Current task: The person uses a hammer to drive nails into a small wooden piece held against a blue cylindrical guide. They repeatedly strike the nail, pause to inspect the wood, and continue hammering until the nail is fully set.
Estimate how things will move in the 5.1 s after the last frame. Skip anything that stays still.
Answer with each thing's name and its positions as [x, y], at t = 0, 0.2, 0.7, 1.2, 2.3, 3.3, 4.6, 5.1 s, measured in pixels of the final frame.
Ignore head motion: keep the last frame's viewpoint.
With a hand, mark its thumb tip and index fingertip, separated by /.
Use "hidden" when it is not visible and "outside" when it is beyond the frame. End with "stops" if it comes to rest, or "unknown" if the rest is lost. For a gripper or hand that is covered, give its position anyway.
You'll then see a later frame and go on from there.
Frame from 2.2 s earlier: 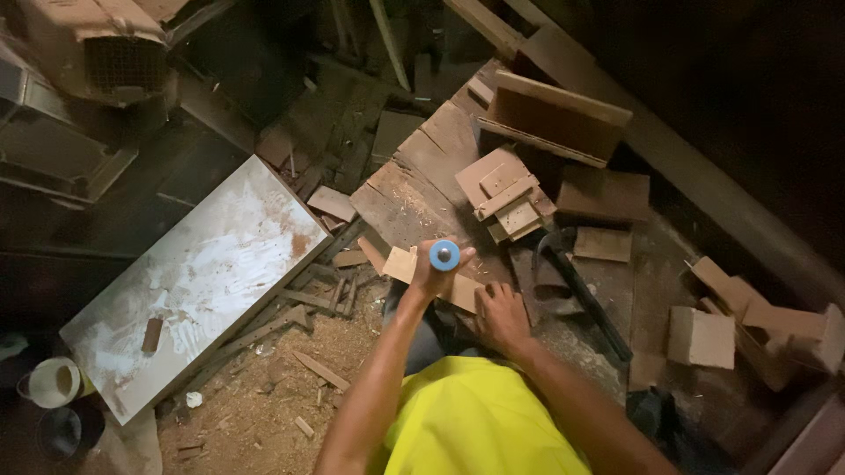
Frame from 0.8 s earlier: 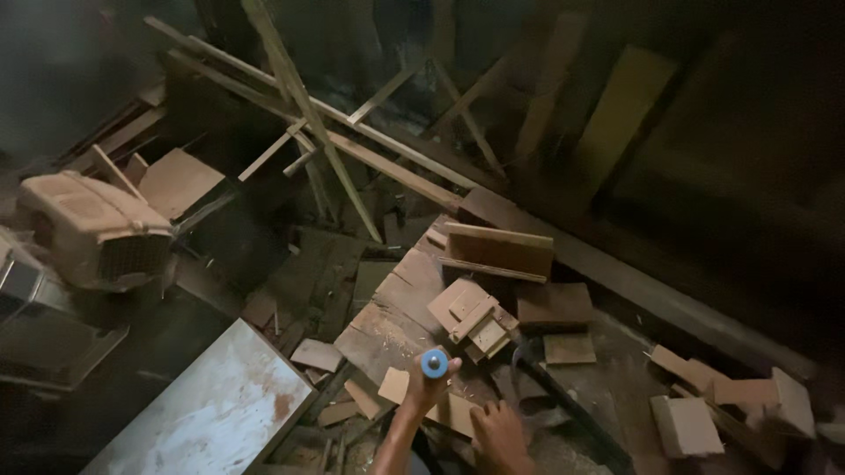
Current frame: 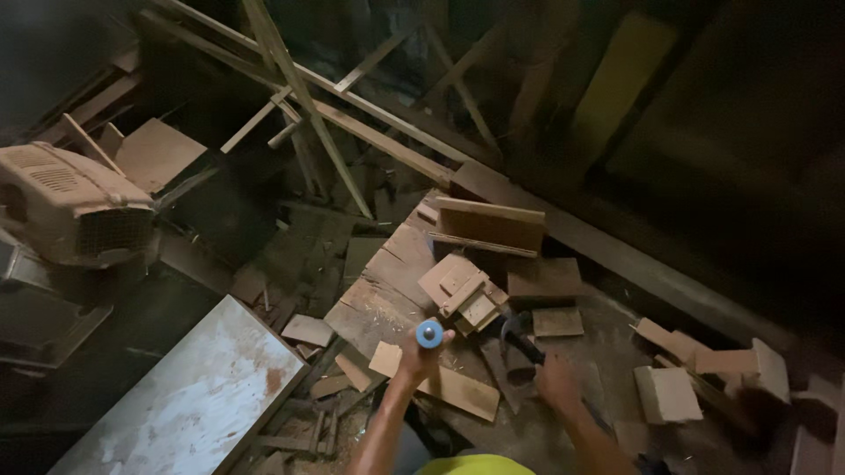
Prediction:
black claw hammer: [535, 354] [531, 350] [492, 310] [464, 339] [469, 349] [469, 341] [482, 339] [477, 348]
right hand: [536, 364]/[547, 358] [537, 350]/[549, 349] [498, 334]/[508, 329] [475, 357]/[493, 348] [478, 372]/[480, 351] [478, 363]/[490, 355] [490, 365]/[494, 345] [474, 365]/[475, 340]

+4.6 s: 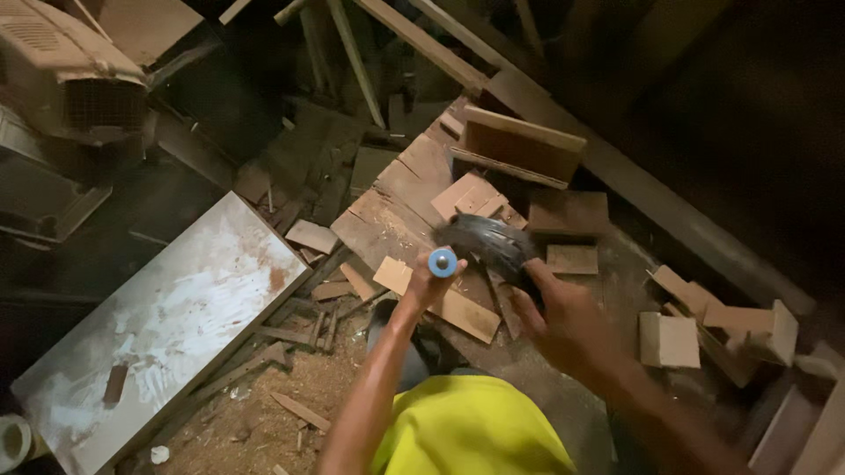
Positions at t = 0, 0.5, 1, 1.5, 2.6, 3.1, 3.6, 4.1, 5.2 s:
black claw hammer: [512, 268] [507, 276] [518, 280] [491, 330] [491, 328] [492, 327] [503, 288] [536, 273] [518, 274]
blue-handled chisel: [442, 264] [446, 265] [413, 268] [369, 275] [422, 274] [424, 277] [432, 279] [433, 271] [442, 274]
left hand: [464, 264]/[451, 272] [464, 268]/[455, 269] [438, 262]/[433, 270] [391, 257]/[391, 265] [449, 267]/[439, 276] [449, 270]/[438, 280] [453, 269]/[445, 279] [453, 263]/[447, 274] [461, 266]/[453, 271]
right hand: [514, 296]/[521, 276] [499, 294]/[502, 269] [522, 301]/[523, 293] [493, 344]/[506, 335] [490, 337]/[500, 336] [493, 339]/[504, 338] [510, 310]/[520, 312] [539, 302]/[552, 293] [504, 299]/[508, 284]

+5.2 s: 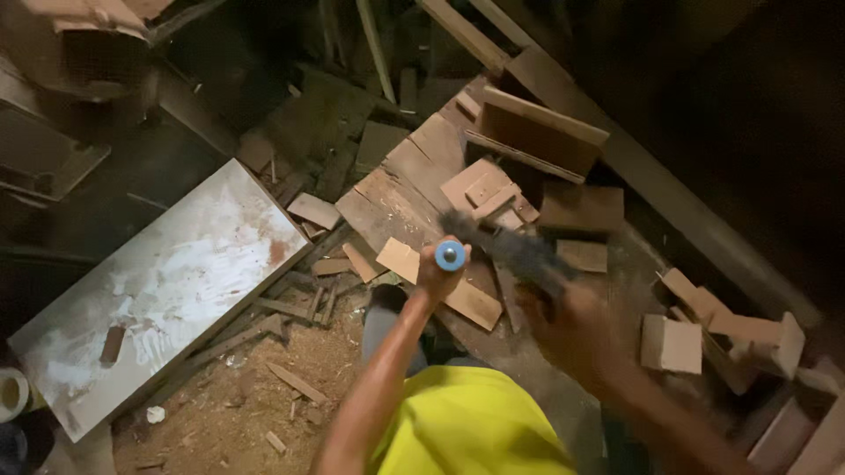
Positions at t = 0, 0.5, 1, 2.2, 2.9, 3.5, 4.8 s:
black claw hammer: [532, 264] [498, 263] [499, 262] [487, 272] [508, 254] [496, 262] [481, 270]
right hand: [516, 290]/[521, 274] [514, 301]/[521, 279] [512, 290]/[529, 282] [505, 300]/[503, 266] [505, 280]/[510, 262] [499, 282]/[507, 269] [488, 288]/[499, 275]

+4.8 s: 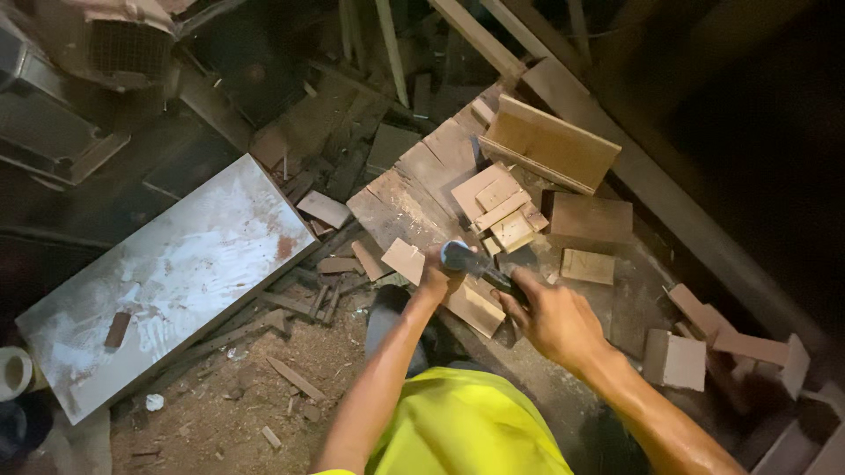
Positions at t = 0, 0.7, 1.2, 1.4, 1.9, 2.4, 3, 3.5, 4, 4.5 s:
black claw hammer: [494, 277] [515, 267] [537, 258] [510, 281] [524, 259] [520, 260] [505, 273] [511, 264] stops
right hand: [501, 295]/[511, 284] [524, 290]/[537, 279] [538, 284]/[533, 271] [518, 297]/[521, 283] [533, 286]/[538, 261] [524, 282]/[528, 263] [509, 288]/[517, 279] [521, 285]/[526, 270] [528, 288]/[534, 277] [539, 295]/[540, 275]

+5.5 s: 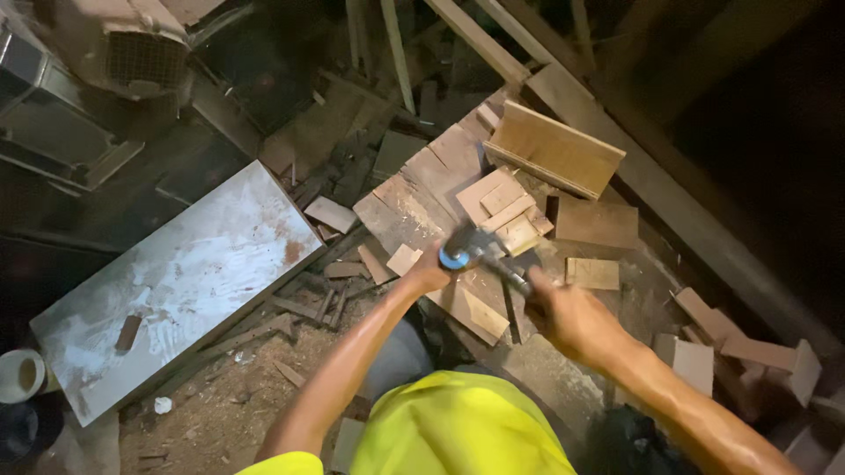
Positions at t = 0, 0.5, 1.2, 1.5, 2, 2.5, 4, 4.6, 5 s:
black claw hammer: [507, 272] [505, 271] [520, 256] [519, 256] [517, 264] [514, 276] [511, 276] [514, 284] [516, 284]
right hand: [528, 301]/[529, 282] [538, 301]/[532, 276] [534, 299]/[531, 271] [550, 307]/[547, 265] [535, 314]/[537, 292] [535, 320]/[529, 296] [542, 325]/[538, 289] [537, 321]/[534, 306] [540, 322]/[536, 308]

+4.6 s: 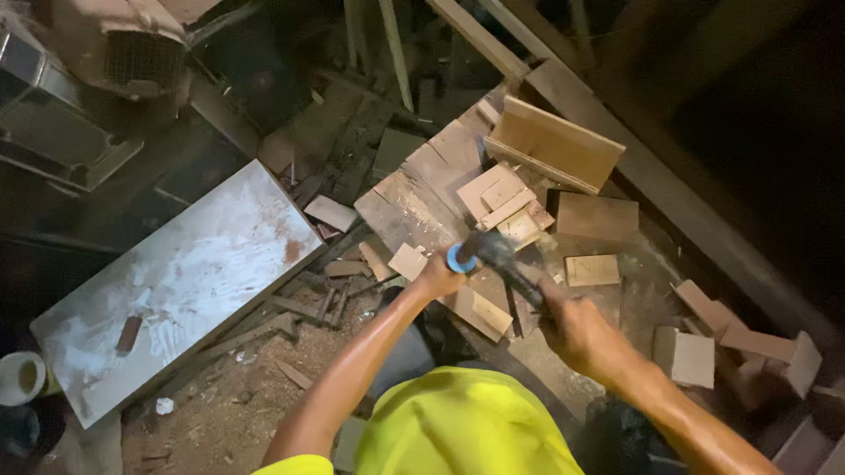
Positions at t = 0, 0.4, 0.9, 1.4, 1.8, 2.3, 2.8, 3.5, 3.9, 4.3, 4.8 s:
right hand: [540, 316]/[537, 300] [542, 317]/[538, 302] [546, 323]/[540, 307] [549, 329]/[544, 289] [555, 323]/[552, 296] [555, 327]/[552, 285] [542, 320]/[546, 286] [558, 323]/[554, 291] [555, 328]/[553, 306] [545, 319]/[547, 289] [549, 331]/[543, 283]

